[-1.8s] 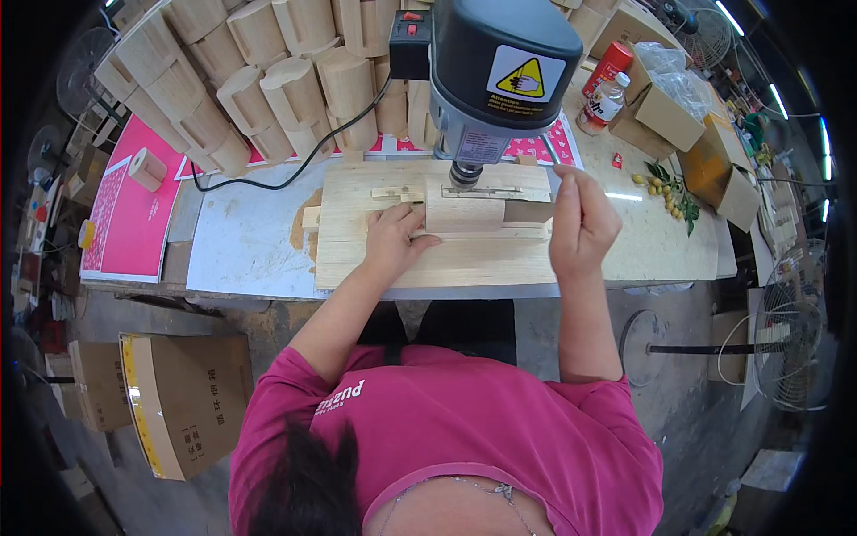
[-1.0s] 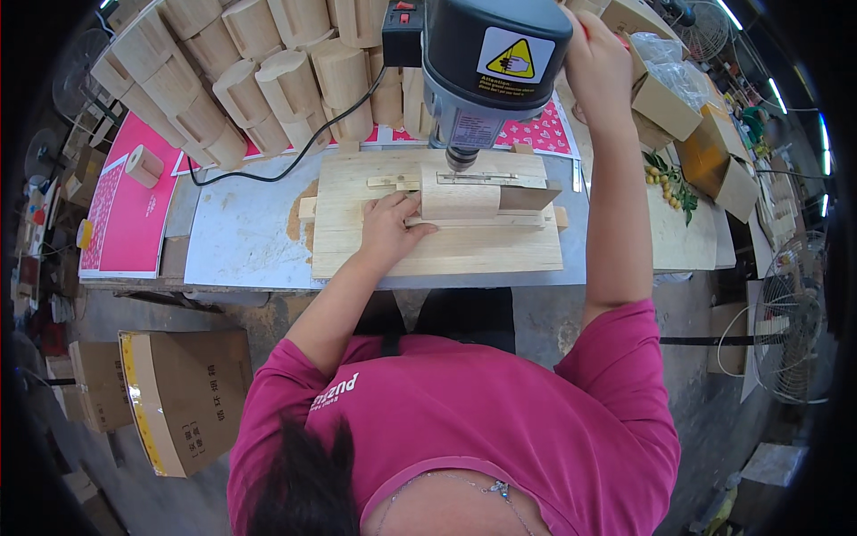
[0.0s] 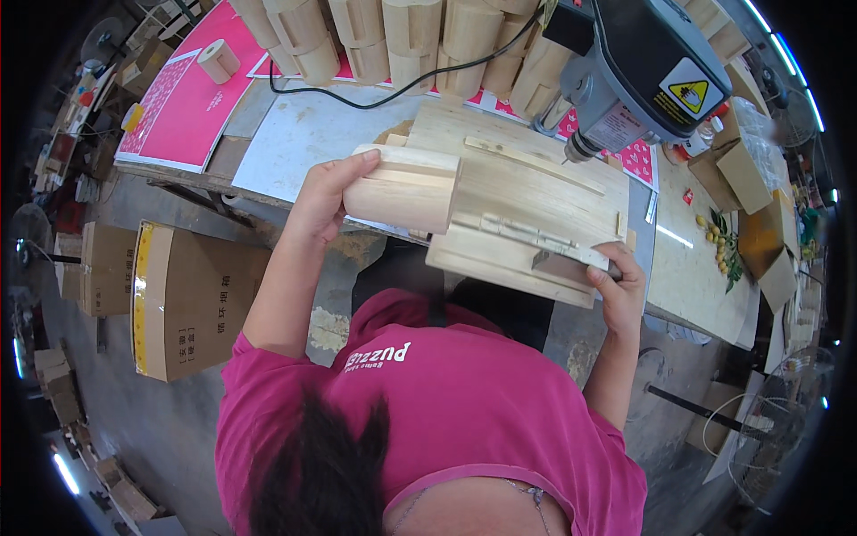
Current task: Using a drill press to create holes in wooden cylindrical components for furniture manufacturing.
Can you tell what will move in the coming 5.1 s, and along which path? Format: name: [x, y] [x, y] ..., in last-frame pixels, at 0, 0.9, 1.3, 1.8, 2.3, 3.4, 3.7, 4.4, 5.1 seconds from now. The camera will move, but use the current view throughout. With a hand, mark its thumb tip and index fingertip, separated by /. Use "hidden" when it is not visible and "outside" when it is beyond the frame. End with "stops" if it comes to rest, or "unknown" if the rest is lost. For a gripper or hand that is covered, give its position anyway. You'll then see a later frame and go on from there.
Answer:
grooved wooden cylinder: [402, 188] [514, 244] [537, 216] [533, 166] [539, 170] [529, 167] [566, 175] stops
wooden drilling jig with metal guide: [542, 261] [546, 267] [567, 243] [569, 192] [573, 197] [576, 194] [595, 202] stops
drill press feed lever: hidden hidden hidden hidden [721, 84] [701, 148] [718, 79] [641, 170] [712, 83]
left hand: [371, 147]/[380, 168] [477, 209]/[465, 233] [490, 245]/[491, 204] [487, 201]/[490, 158] [486, 203]/[490, 168] [493, 204]/[495, 168] [514, 209]/[520, 173] [508, 210]/[512, 174] [516, 206]/[518, 180]
right hand: [584, 271]/[590, 254] [573, 277]/[578, 259] [589, 247]/[598, 232] [586, 198]/[600, 179] [711, 73]/[704, 54] [715, 142]/[703, 148] [711, 71]/[704, 61] [625, 196]/[619, 184] [707, 77]/[694, 62]

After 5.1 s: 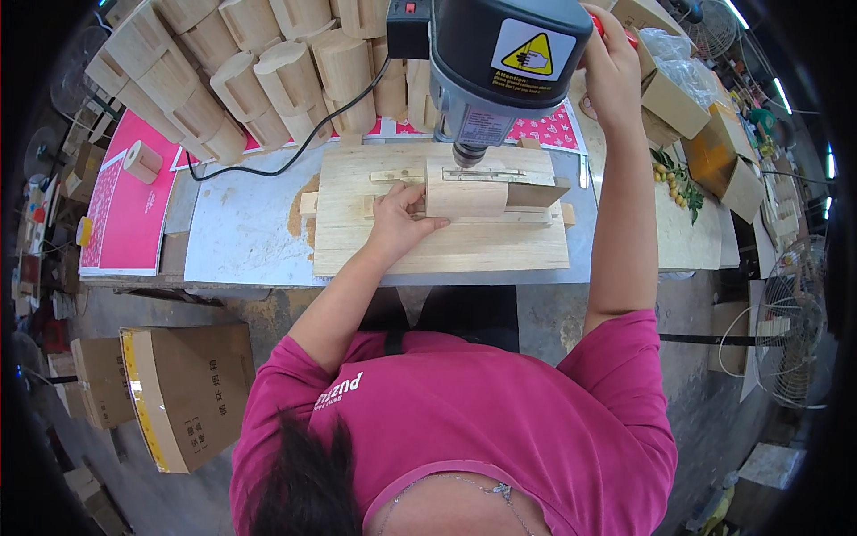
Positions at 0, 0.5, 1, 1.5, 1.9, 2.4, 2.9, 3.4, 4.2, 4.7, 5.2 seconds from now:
grooved wooden cylinder: [466, 189] [414, 230] [213, 254] [171, 261] [118, 213] [108, 154] [122, 144] stops
grooved wooden cylinder: [241, 87] [241, 87] [241, 87] [241, 87] [241, 87] [241, 87] [241, 87] [241, 87] [279, 195] [373, 261] [420, 246]
wooden drilling jig with metal guide: [514, 196] [488, 240] [455, 279] [455, 245] [464, 244] [474, 254] [477, 264] [449, 253] [456, 249] [476, 253] [477, 244]
left hand: [441, 223]/[435, 198] [383, 264]/[375, 230] [180, 258]/[210, 229] [155, 271]/[164, 258] [119, 207]/[104, 231] [117, 144]/[82, 167] [131, 136]/[95, 156] [238, 117]/[211, 104] [248, 170]/[250, 150] [385, 247]/[389, 223] [348, 175]/[369, 165]
right hand: [584, 22]/[569, 12] [527, 237]/[529, 224] [495, 252]/[501, 235] [499, 250]/[510, 223] [505, 256]/[519, 231] [506, 270]/[517, 254] [507, 274]/[516, 261] [495, 264]/[508, 235] [502, 255]/[509, 233] [521, 250]/[528, 229] [510, 244]/[515, 224]

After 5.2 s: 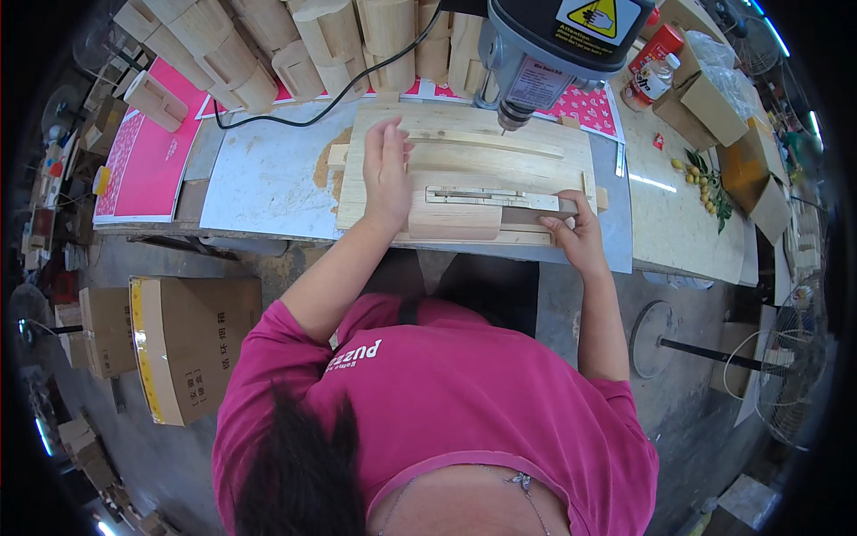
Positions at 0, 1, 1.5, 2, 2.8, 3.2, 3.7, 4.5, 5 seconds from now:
grooved wooden cylinder: [454, 209] [477, 152] [477, 154] [477, 153] [507, 158] [507, 159] [508, 157] [379, 208] [420, 230]
wooden drilling jig with metal guide: [509, 217] [526, 167] [528, 167] [528, 167] [554, 171] [554, 172] [557, 170] [529, 248] [491, 245]
drill press feed lever: hidden hidden [661, 43] [598, 120] [653, 56] [598, 125] [669, 23] hidden hidden
left hand: [387, 127]/[409, 122] [442, 192]/[438, 156] [441, 194]/[437, 157] [443, 190]/[434, 168] [470, 195]/[465, 160] [471, 195]/[464, 160] [472, 194]/[465, 162] [352, 206]/[347, 206] [385, 203]/[389, 225]
right hand: [542, 222]/[550, 202] [571, 161]/[580, 139] [663, 21]/[656, 24] [585, 159]/[583, 137] [666, 43]/[651, 54] [593, 159]/[584, 143] [663, 21]/[652, 16] [579, 243]/[579, 228] [541, 248]/[543, 227]

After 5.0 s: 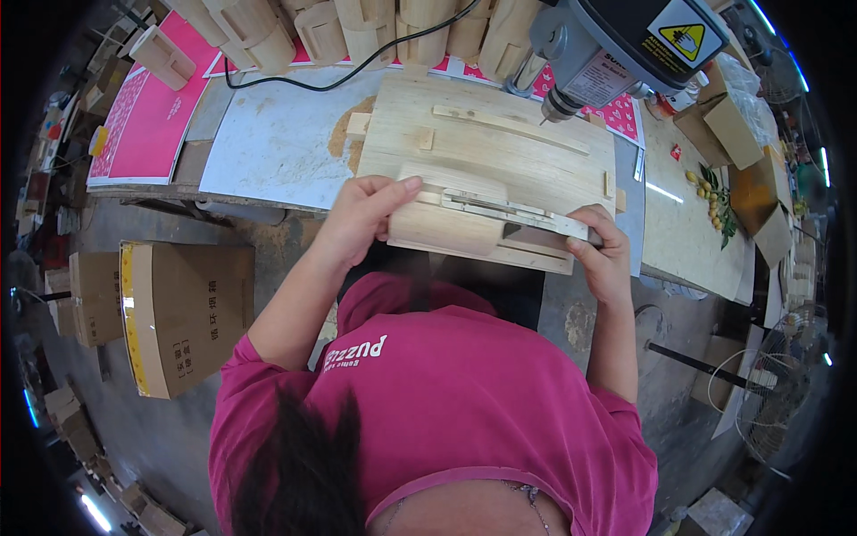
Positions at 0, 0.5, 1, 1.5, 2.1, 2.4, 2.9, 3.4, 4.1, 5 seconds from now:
grooved wooden cylinder: [447, 210] [529, 165] [505, 140] [504, 139] [506, 138] [499, 138] [534, 146] [535, 146] [533, 146] [393, 205]
wooden drilling jig with metal guide: [514, 233] [572, 196] [556, 159] [554, 160] [555, 159] [550, 158] [581, 166] [581, 167] [581, 166] [515, 235]
drill press feed lever: hidden hidden hidden [719, 57] [636, 126] [671, 117] [705, 74] [633, 128] [707, 59] hidden
left hand: [412, 178]/[411, 202] [481, 217]/[485, 149] [466, 175]/[464, 137] [465, 173]/[465, 141] [465, 173]/[463, 145] [463, 176]/[463, 136] [494, 179]/[496, 139] [493, 179]/[494, 144] [503, 178]/[499, 147] [356, 178]/[353, 201]
right hand: [564, 242]/[568, 221] [593, 208]/[608, 188] [582, 163]/[594, 138] [716, 37]/[701, 33] [613, 160]/[615, 140] [696, 121]/[681, 123] [713, 71]/[699, 79] [615, 157]/[610, 143] [696, 70]/[682, 60] [569, 247]/[576, 223]

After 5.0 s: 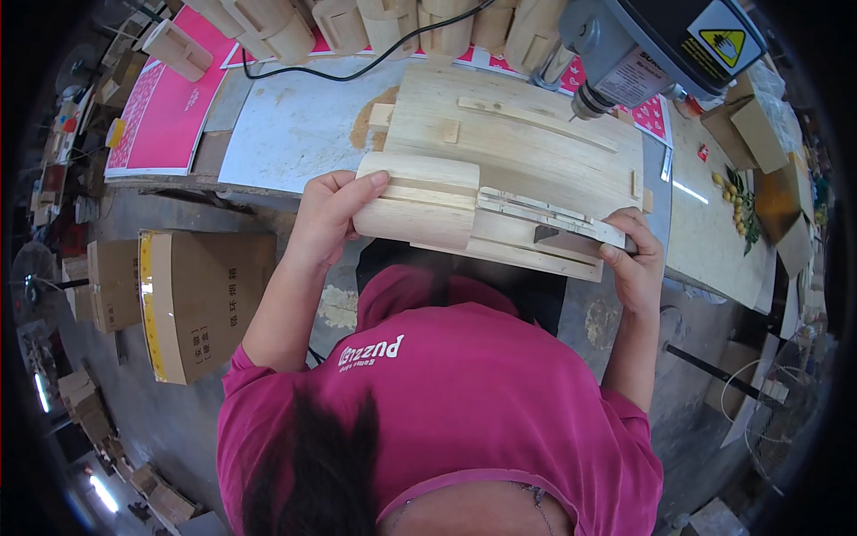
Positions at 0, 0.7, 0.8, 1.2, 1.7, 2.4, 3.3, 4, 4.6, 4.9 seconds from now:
grooved wooden cylinder: [416, 201] [556, 179] [564, 164] [542, 130] [544, 129] [542, 127] [577, 139] [577, 141] [457, 171] [348, 174]
wooden drilling jig with metal guide: [541, 236] [589, 210] [597, 197] [582, 158] [581, 157] [582, 157] [609, 167] [610, 169] [581, 234] [544, 241]
drill press feed lever: hidden hidden hidden hidden [753, 69] [671, 149] [674, 137] [748, 66] hidden hidden
left hand: [378, 173]/[375, 197] [497, 216]/[494, 164] [504, 212]/[509, 154] [490, 168]/[488, 127] [489, 169]/[492, 133] [489, 169]/[490, 134] [519, 176]/[518, 140] [524, 172]/[515, 147] [420, 178]/[424, 158] [316, 146]/[335, 150]
right hand: [596, 251]/[603, 226] [609, 215]/[620, 196] [617, 201]/[629, 184] [604, 158]/[618, 138] [751, 48]/[740, 40] [672, 167]/[668, 153] [667, 168]/[661, 152] [735, 29]/[725, 15] [632, 226]/[633, 210] [607, 236]/[605, 224]

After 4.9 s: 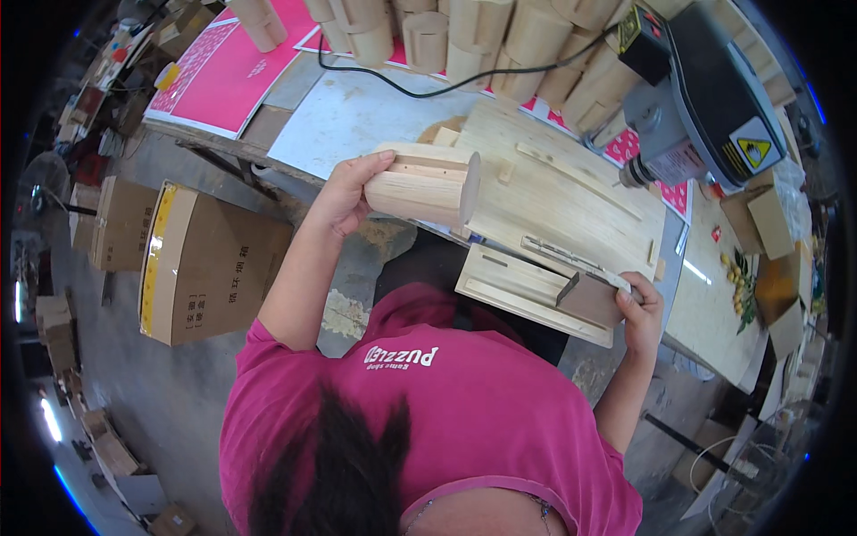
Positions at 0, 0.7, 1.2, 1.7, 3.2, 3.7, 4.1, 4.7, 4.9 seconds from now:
grooved wooden cylinder: [422, 185] [224, 81] [237, 80] [197, 8] outside stops
grooved wooden cylinder: [426, 43] [426, 43] [426, 43] [426, 43] [426, 44] [383, 87] [484, 198] [509, 228] [525, 231]
wooden drilling jig with metal guide: [562, 288] [583, 269] [578, 288] [582, 296] [566, 289] [571, 304] [584, 258] stops
left hand: [385, 151]/[397, 161] [233, 74]/[219, 75] [256, 86]/[224, 89] [212, 9]/[190, 20] [422, 66]/[416, 35] [370, 90]/[369, 70] [479, 185]/[480, 163] [509, 213]/[518, 194] [527, 199]/[529, 194]
right hand: [619, 293]/[619, 282] [642, 291]/[641, 283] [631, 311]/[632, 293] [630, 320]/[631, 298] [611, 327]/[618, 306] [619, 335]/[626, 317] [627, 283]/[633, 266] [624, 276]/[630, 261] [615, 275]/[623, 260]

